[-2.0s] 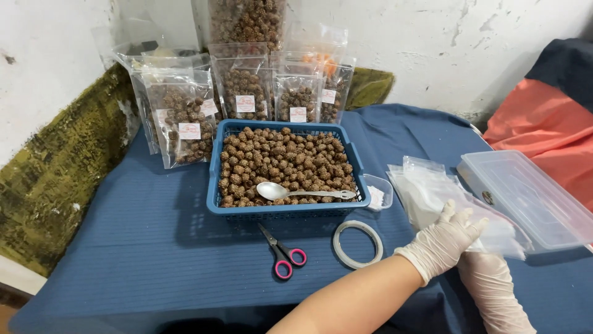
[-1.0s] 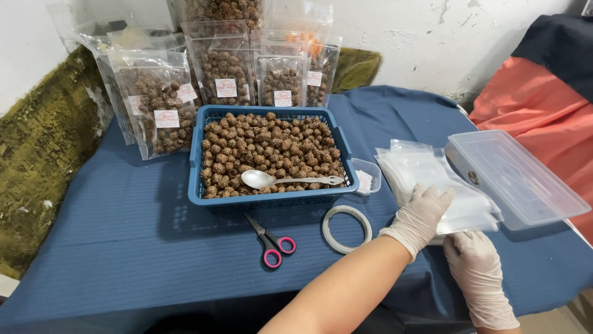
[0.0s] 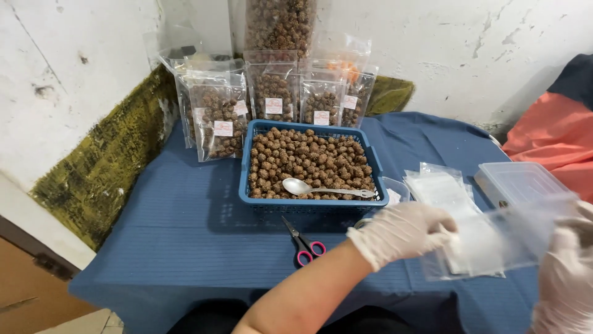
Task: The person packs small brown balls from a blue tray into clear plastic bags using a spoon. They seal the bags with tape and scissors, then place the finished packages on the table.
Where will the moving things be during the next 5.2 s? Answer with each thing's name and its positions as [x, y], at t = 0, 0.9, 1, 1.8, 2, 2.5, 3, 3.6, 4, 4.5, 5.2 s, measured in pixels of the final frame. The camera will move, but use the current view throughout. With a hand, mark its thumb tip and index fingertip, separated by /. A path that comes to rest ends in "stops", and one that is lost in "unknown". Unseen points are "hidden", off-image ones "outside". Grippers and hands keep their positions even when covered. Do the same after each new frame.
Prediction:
metal spoon: [326, 190] [326, 190] [326, 190] [326, 190] [326, 190] [326, 190] [326, 190] [326, 190] [326, 190] [318, 188] [336, 153]
clear plastic zip bag: [500, 239] [229, 179] [229, 180] [241, 183] [240, 184] [228, 174] [223, 188] [234, 187] [233, 185] [233, 162] [224, 167]
left hand: [445, 238]/[455, 232] [255, 161]/[248, 145] [260, 166]/[250, 145] [259, 173]/[250, 151] [260, 174]/[252, 151] [266, 172]/[251, 151] [263, 183]/[262, 159] [281, 206]/[269, 146] [272, 189]/[262, 151] [272, 158]/[260, 122] [259, 162]/[249, 133]
right hand: [568, 234]/[571, 211] [249, 187]/[249, 173] [250, 186]/[251, 172] [263, 185]/[256, 172] [264, 184]/[255, 172] [264, 186]/[277, 165] [273, 181]/[270, 184] [280, 179]/[268, 168] [286, 182]/[275, 165] [339, 185]/[337, 179] [363, 150]/[356, 155]

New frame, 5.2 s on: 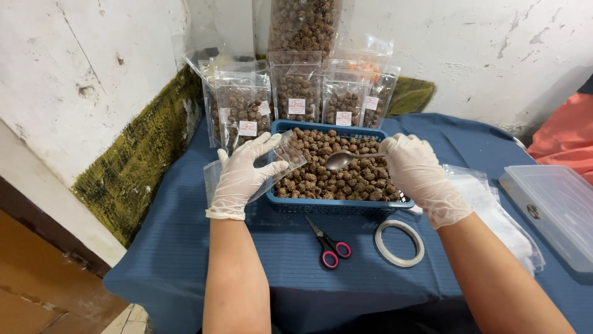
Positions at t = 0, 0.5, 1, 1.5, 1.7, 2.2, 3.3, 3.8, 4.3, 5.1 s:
metal spoon: [365, 156] [374, 148] [357, 152] [338, 142] [334, 145] [341, 138] [369, 151] [360, 138] [348, 131] [348, 158]
right hand: [393, 153]/[385, 158] [390, 150]/[384, 147] [368, 155]/[363, 151] [359, 142]/[354, 137] [349, 147]/[344, 143] [361, 141]/[354, 136] [383, 153]/[377, 150] [379, 139]/[376, 135] [366, 129]/[362, 124] [360, 160]/[357, 155]

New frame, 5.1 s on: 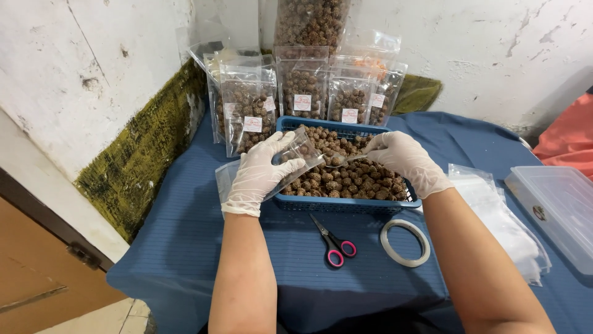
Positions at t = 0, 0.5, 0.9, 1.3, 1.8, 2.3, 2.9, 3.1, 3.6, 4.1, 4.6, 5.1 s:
metal spoon: [359, 156] [356, 134] [368, 132] [411, 160] [393, 154] [352, 131] [383, 155] [371, 153] [351, 161] [351, 130] [371, 139] [361, 154]
clear plastic zip bag: [269, 167] [269, 167] [270, 168] [270, 166] [270, 166] [269, 167] [265, 153] [271, 153] [269, 163] stops
left hand: [307, 158]/[293, 130] [307, 158]/[293, 130] [307, 158]/[294, 131] [308, 158]/[294, 131] [308, 157]/[295, 131] [308, 159]/[294, 132] [284, 123]/[272, 96] [292, 129]/[281, 103] [299, 152]/[287, 127] stops
right hand: [369, 159]/[365, 153] [366, 136]/[361, 130] [383, 133]/[381, 128] [425, 151]/[422, 152] [408, 156]/[403, 152] [367, 133]/[364, 127] [396, 156]/[395, 150] [381, 155]/[379, 150] [358, 161]/[354, 154] [367, 132]/[364, 124] [379, 143]/[378, 138] [371, 157]/[369, 150]

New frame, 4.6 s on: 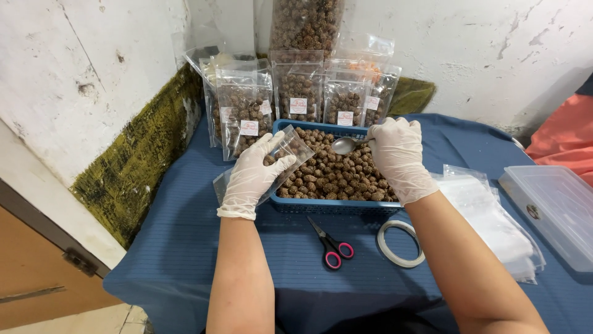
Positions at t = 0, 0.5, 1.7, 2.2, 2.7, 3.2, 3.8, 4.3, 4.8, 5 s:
metal spoon: [365, 141] [356, 155] [359, 142] [366, 154] [349, 120] [356, 133] [362, 153] [356, 134] [375, 137] [371, 146]
right hand: [373, 145]/[372, 140] [365, 158]/[363, 152] [374, 146]/[368, 141] [380, 156]/[373, 151] [366, 124]/[360, 119] [371, 134]/[362, 133] [375, 156]/[369, 152] [373, 138]/[365, 133] [388, 136]/[385, 136] [384, 145]/[380, 146]

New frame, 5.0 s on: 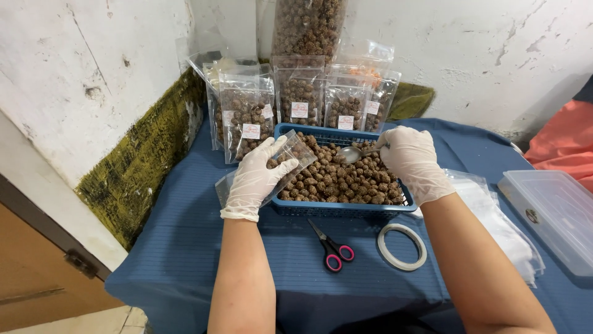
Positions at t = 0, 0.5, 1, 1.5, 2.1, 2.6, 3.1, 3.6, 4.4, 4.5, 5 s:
metal spoon: [372, 150] [360, 157] [343, 131] [400, 170] [459, 240] stops
clear plastic zip bag: [266, 172] [266, 171] [266, 172] [266, 165] [296, 174] [327, 183] [332, 181] [318, 180] [377, 142] [380, 143] [374, 139]
left hand: [299, 158]/[286, 136] [299, 159]/[286, 136] [299, 159]/[286, 136] [293, 156]/[281, 131] [309, 155]/[275, 119] [297, 180]/[293, 169] [299, 178]/[299, 176] [287, 174]/[288, 170] [303, 176]/[299, 172] [318, 185]/[317, 180] [318, 189]/[318, 192]
right hand: [385, 149]/[381, 150] [373, 159]/[367, 155] [362, 129]/[356, 126] [416, 166]/[410, 170] [319, 206]/[328, 176] [349, 179]/[347, 174] [354, 177]/[353, 176] [342, 187]/[340, 184] [393, 168]/[390, 166] stops

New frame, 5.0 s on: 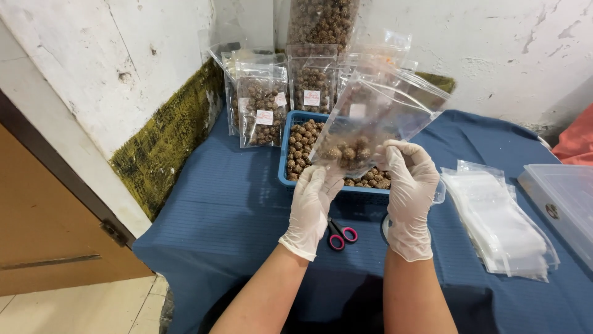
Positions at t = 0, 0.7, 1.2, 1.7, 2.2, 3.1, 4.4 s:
metal spoon: [404, 180] [404, 180] [388, 166] [408, 166] [404, 143] [382, 150] [376, 138]
clear plastic zip bag: [375, 121] [292, 144] [287, 152] [298, 137] [289, 156] [282, 159] [279, 162]
left hand: [321, 169]/[321, 172] [309, 159]/[265, 121] [298, 169]/[281, 138] [311, 148]/[294, 111] [308, 163]/[296, 136] [303, 165]/[293, 141] [303, 167]/[292, 142]
right hand: [389, 146]/[389, 144] [301, 186]/[303, 181] [378, 174]/[376, 162] [422, 183]/[421, 178] [429, 144]/[417, 144] [408, 150]/[397, 150] [421, 142]/[409, 140]

